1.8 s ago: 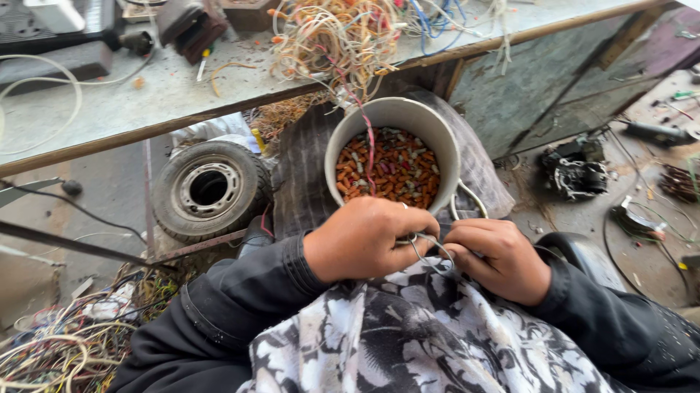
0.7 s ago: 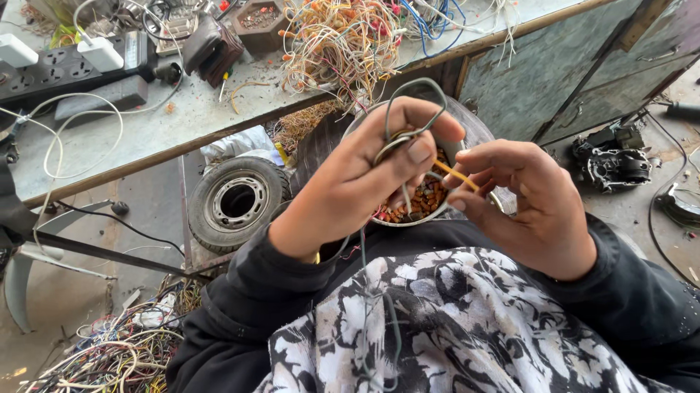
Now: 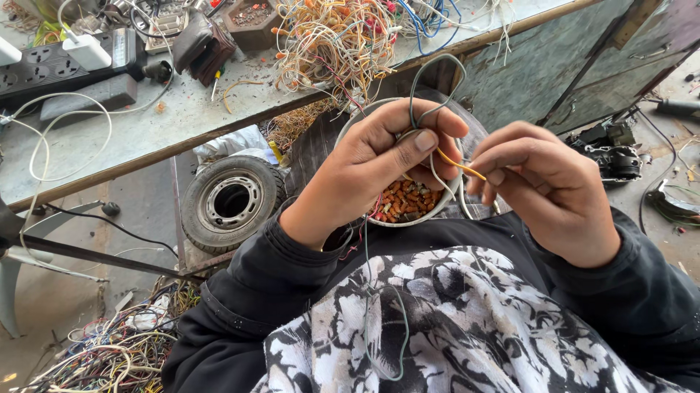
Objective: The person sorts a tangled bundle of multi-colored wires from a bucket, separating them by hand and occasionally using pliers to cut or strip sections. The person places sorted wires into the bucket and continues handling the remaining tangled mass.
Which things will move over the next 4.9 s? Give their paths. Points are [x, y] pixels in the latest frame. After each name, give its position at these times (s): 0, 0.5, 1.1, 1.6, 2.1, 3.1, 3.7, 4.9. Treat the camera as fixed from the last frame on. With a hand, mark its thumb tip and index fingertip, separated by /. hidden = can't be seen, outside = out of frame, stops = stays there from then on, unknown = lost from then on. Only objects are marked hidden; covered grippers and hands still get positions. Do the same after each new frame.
gray-green wire: [421, 109] [438, 141] [354, 259] [358, 261] [439, 171] [459, 176] [378, 288] [374, 291]
short orange wire: [459, 166] [459, 169] [468, 138] [460, 157] [444, 120] [373, 87] [465, 130] [464, 200]
short white wire: [437, 175] [433, 191] [402, 153] [442, 164] [410, 141] [383, 145] [488, 145] [450, 206]
left hand: [427, 136]/[452, 133] [449, 162]/[461, 149] [427, 150]/[435, 128] [447, 171]/[456, 135] [400, 115]/[421, 121] [398, 106]/[417, 139] [459, 181]/[458, 167] [445, 196]/[452, 182]
right hand: [498, 172]/[476, 167] [472, 173]/[485, 162] [506, 158]/[515, 153] [490, 171]/[505, 123] [529, 159]/[532, 151] [541, 175]/[544, 156] [487, 196]/[484, 176] [487, 209]/[479, 191]

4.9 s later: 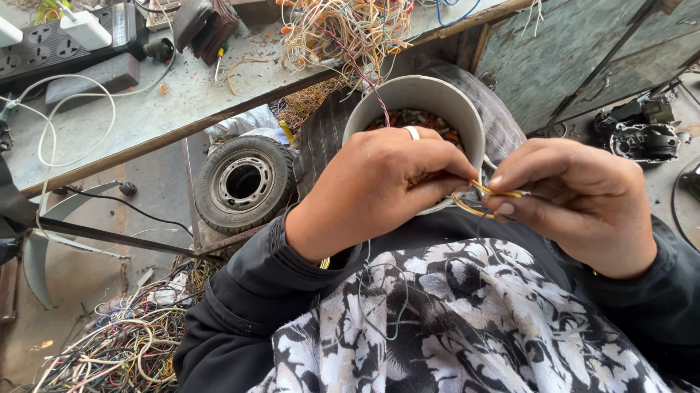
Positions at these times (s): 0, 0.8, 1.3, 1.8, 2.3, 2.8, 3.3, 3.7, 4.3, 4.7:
gray-green wire: [381, 289] [380, 290] [395, 206] [376, 219] [384, 189] [427, 177] [411, 214] [407, 203] [511, 218] [491, 205]
short orange wire: [481, 192] [473, 213] [373, 203] hidden hidden hidden hidden hidden hidden hidden
short white wire: [465, 199] [446, 201] [346, 184] hidden hidden hidden hidden hidden hidden hidden
left hand: [461, 188]/[469, 173] [465, 216]/[471, 195] [357, 175]/[355, 160] [236, 200]/[232, 196] [369, 184]/[380, 158] [420, 84]/[459, 97] [404, 89]/[437, 87] [393, 90]/[423, 87] [484, 251]/[494, 223] [472, 235]/[474, 214]
right hand: [507, 202]/[499, 182] [503, 214]/[498, 196] [491, 219]/[476, 193] [479, 220]/[461, 207] [511, 197]/[492, 172] [491, 186]/[508, 111] [443, 258]/[433, 196] [471, 237]/[442, 227] [504, 174]/[494, 145] [513, 192]/[496, 173]

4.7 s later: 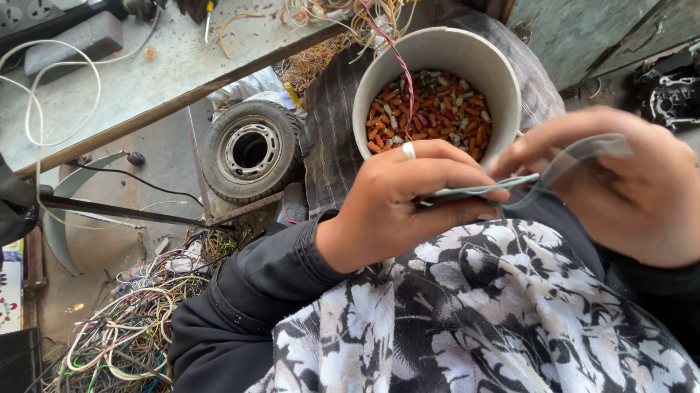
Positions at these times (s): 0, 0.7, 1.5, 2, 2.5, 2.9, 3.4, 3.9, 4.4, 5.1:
gray-green wire: [514, 183] [490, 260] [502, 174] [491, 159] [471, 148] [456, 134] [452, 131] [459, 139] [460, 140] [465, 148]
metal long-nose pliers: [508, 163] [508, 163] [508, 163] [508, 163] [516, 143] [594, 56] [498, 197] [497, 197] [495, 195] [515, 197]
left hand: [490, 218]/[493, 194] [454, 237]/[475, 229] [478, 230]/[472, 217] [472, 217]/[461, 198] [460, 200]/[448, 186] [453, 187]/[449, 174] [462, 180]/[458, 166] [465, 187]/[469, 174] [466, 196]/[469, 183] [477, 202]/[477, 184]
right hand: [540, 167]/[522, 145] [482, 243]/[500, 231] [533, 182]/[562, 113] [545, 125]/[555, 109] [534, 155]/[538, 141] [620, 92]/[609, 90] [525, 208]/[511, 193] [517, 209]/[506, 190] [509, 210]/[491, 187] [496, 208]/[511, 162]

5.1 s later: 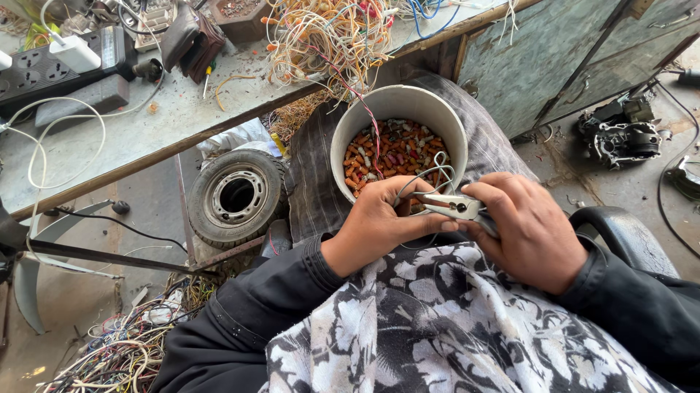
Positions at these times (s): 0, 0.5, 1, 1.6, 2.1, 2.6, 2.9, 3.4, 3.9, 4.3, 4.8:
gray-green wire: [432, 177] [431, 182] [433, 178] [444, 187] [432, 172] [440, 190] [451, 202] [457, 212] [451, 200] [457, 200] [414, 164]
metal long-nose pliers: [459, 207] [463, 210] [470, 202] [489, 200] [498, 188] [518, 170] [520, 174] [516, 177] [492, 181] [494, 168] [468, 189]
left hand: [446, 222]/[445, 207] [455, 231]/[449, 215] [450, 222]/[451, 212] [448, 219]/[453, 207] [439, 210]/[442, 201] [441, 217]/[447, 212] [450, 227]/[459, 222] [457, 238]/[462, 230] [439, 213]/[449, 204] [436, 209]/[458, 201] [417, 178]/[436, 169]
right hand: [464, 228]/[471, 187] [474, 223]/[484, 192] [478, 222]/[489, 191] [490, 230]/[497, 216] [500, 222]/[495, 209] [514, 202]/[509, 183] [517, 206]/[516, 191] [513, 211]/[513, 193] [489, 221]/[496, 208] [491, 207]/[496, 196] [467, 201]/[464, 179]

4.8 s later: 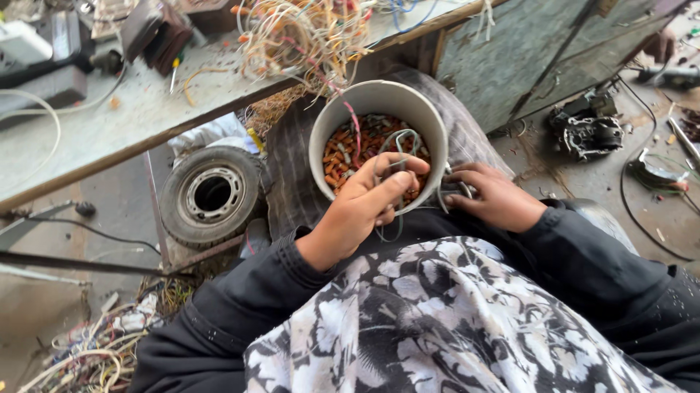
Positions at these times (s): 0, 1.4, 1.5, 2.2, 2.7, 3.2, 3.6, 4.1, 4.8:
gray-green wire: [399, 164] [415, 217] [413, 214] [414, 230] [425, 206] [426, 201] [409, 204] [428, 209] [427, 186]
metal long-nose pliers: [451, 188] [435, 169] [435, 169] [435, 169] [435, 169] [435, 169] [435, 169] [435, 169] [442, 175]
left hand: [403, 178]/[421, 168] [447, 246]/[448, 204] [444, 243]/[452, 202] [435, 252]/[448, 229] [430, 217]/[437, 206] [422, 212]/[427, 198] [423, 210]/[421, 201] [427, 218]/[426, 209] [414, 195]/[420, 199]
right hand: [450, 200]/[447, 178] [446, 234]/[427, 215] [445, 238]/[427, 217] [468, 252]/[427, 222] [460, 217]/[447, 203] [444, 224]/[442, 185] [442, 219]/[430, 190] [453, 218]/[431, 199] [451, 183]/[453, 167]

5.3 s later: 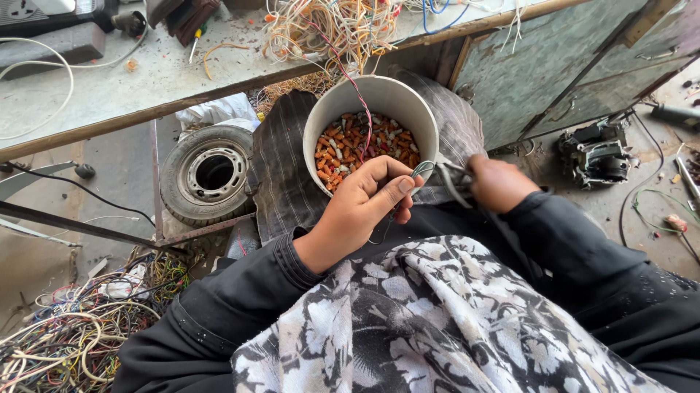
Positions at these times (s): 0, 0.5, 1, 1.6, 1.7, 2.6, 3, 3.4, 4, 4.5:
gray-green wire: [420, 171] [414, 164] [422, 170] [437, 200] [435, 204] [428, 203] [438, 223] [439, 217] [439, 210] hidden
metal long-nose pliers: [453, 178] [515, 115] [469, 194] [449, 211] [447, 213] [440, 196] [452, 213] [453, 205] [452, 201] [453, 211]
left hand: [405, 180]/[415, 183] [399, 175]/[410, 179] [406, 179]/[417, 183] [420, 202]/[429, 215] [420, 203]/[428, 216] [412, 198]/[427, 211] [424, 218]/[436, 227] [429, 216]/[440, 231] [427, 210]/[439, 223] [438, 232]/[432, 225]
right hand: [472, 182]/[471, 168] [512, 161]/[501, 143] [452, 238]/[456, 199] [436, 244]/[449, 207] [437, 244]/[445, 209] [448, 224]/[448, 188] [458, 222]/[461, 180] [455, 224]/[470, 194] [458, 211]/[477, 197] [451, 218]/[457, 210]

